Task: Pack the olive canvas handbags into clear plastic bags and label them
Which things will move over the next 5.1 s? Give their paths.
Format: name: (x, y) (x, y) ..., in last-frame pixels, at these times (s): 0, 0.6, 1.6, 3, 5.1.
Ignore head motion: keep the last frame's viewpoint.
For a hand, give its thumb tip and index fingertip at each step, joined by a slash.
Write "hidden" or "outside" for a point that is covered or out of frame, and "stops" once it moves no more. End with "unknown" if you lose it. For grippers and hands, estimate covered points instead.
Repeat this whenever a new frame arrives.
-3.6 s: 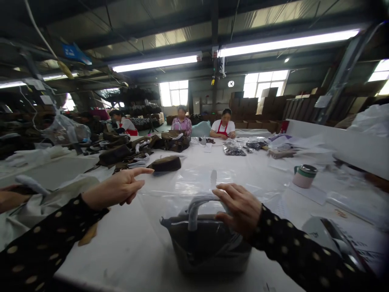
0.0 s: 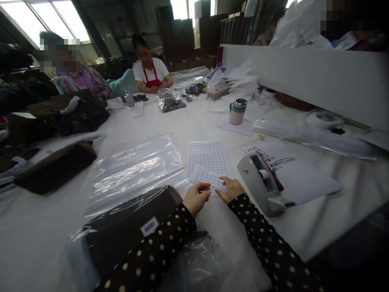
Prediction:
olive canvas handbag: (131, 235) (131, 235) (131, 235) (131, 235) outside
clear plastic bag: (143, 247) (143, 247) (143, 247) (150, 272) outside
small label sheet: (208, 178) (207, 179) (209, 177) (216, 186) (216, 186)
left hand: (208, 190)/(209, 185) (213, 189)/(212, 185) (212, 187)/(215, 188) outside unknown
right hand: (219, 191)/(220, 181) (212, 190)/(213, 192) (214, 191)/(215, 193) (95, 286)/(119, 275) unknown

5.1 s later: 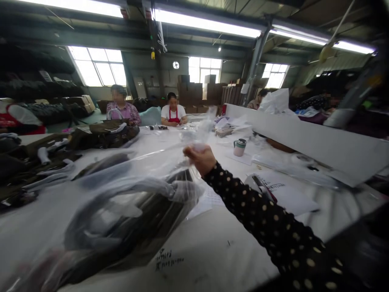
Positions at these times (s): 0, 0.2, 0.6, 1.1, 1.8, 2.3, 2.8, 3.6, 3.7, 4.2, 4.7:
olive canvas handbag: (125, 227) (165, 241) (164, 245) (152, 195) (166, 218) (175, 224) (181, 214) (178, 212) (178, 213) (180, 218) (181, 225)
clear plastic bag: (115, 211) (159, 237) (169, 224) (157, 177) (181, 240) (189, 242) (188, 241) (181, 238) (181, 238) (188, 235) (191, 237)
strip of clear tape: hidden hidden hidden hidden hidden hidden hidden (284, 216) (283, 216) (202, 225) (173, 221)
right hand: (180, 151)/(186, 160) (216, 189)/(216, 200) (238, 182)/(237, 179) (216, 134)/(218, 136) outside/(198, 275) outside outside (286, 212)/(290, 218) (285, 214)/(291, 222) (205, 225)/(212, 227) (169, 216)/(174, 205)

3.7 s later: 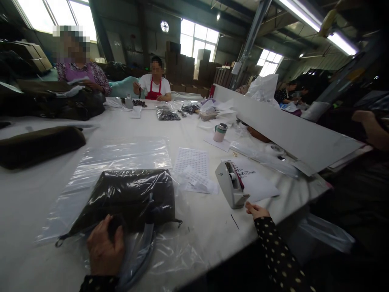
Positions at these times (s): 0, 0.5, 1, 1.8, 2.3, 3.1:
olive canvas handbag: (128, 203) (128, 209) (130, 216) (125, 218) (126, 226) (127, 230)
clear plastic bag: (137, 227) (131, 232) (132, 235) (130, 232) (124, 250) (126, 250)
strip of clear tape: (245, 203) (148, 220) (121, 212) hidden hidden hidden
left hand: (120, 227)/(106, 215) (115, 234)/(98, 224) (119, 238)/(119, 224) unknown
right hand: (247, 202)/(251, 209) (147, 223)/(161, 221) (116, 206)/(126, 193) (179, 244)/(174, 241) (176, 275)/(169, 274) (160, 265)/(169, 259)

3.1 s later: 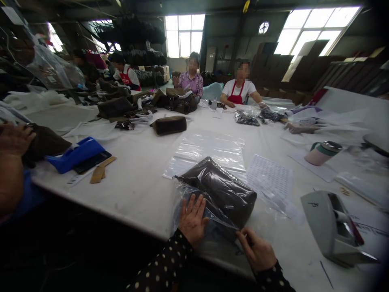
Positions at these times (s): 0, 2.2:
right hand: (239, 235)/(240, 238) (314, 225)/(320, 237)

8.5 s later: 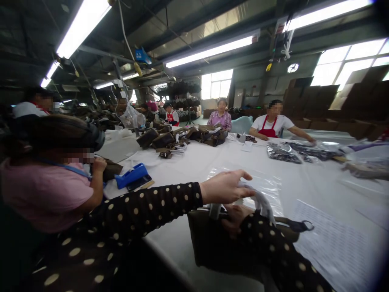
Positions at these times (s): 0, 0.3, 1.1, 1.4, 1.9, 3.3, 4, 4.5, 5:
olive canvas handbag: (234, 242) (227, 237) (229, 233) (233, 243) (236, 242) (236, 239) (215, 259) (218, 276) (226, 234)
left hand: (256, 193)/(252, 180) (245, 191)/(243, 181) (248, 187)/(248, 182) (255, 203)/(257, 197) (262, 210)/(263, 202) (218, 231)/(222, 196) (183, 248)/(180, 230) (178, 253)/(163, 243) (204, 234)/(196, 214)
right hand: (226, 218)/(216, 200) (230, 208)/(223, 206) (272, 235)/(285, 204) (263, 235)/(258, 216) (263, 233)/(259, 218) (262, 224)/(259, 216) (234, 256)/(233, 256) unknown

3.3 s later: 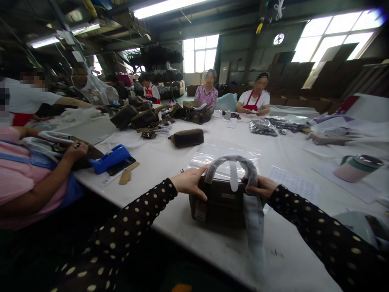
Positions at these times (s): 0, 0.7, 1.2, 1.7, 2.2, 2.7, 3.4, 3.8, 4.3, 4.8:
olive canvas handbag: (224, 203) (206, 222) (209, 234) (214, 200) (227, 213) (224, 206) (224, 212) (228, 234) (227, 223) (229, 219)
left hand: (207, 199)/(211, 167) (174, 218)/(170, 204) (169, 224)/(154, 218) (194, 203)/(185, 188) (206, 208)/(199, 188) (222, 173)/(218, 165) (225, 204)/(227, 179) (229, 209)/(234, 195) (175, 165)/(174, 161) (183, 217)/(178, 216)
right hand: (246, 187)/(243, 181) (223, 216)/(222, 217) unknown

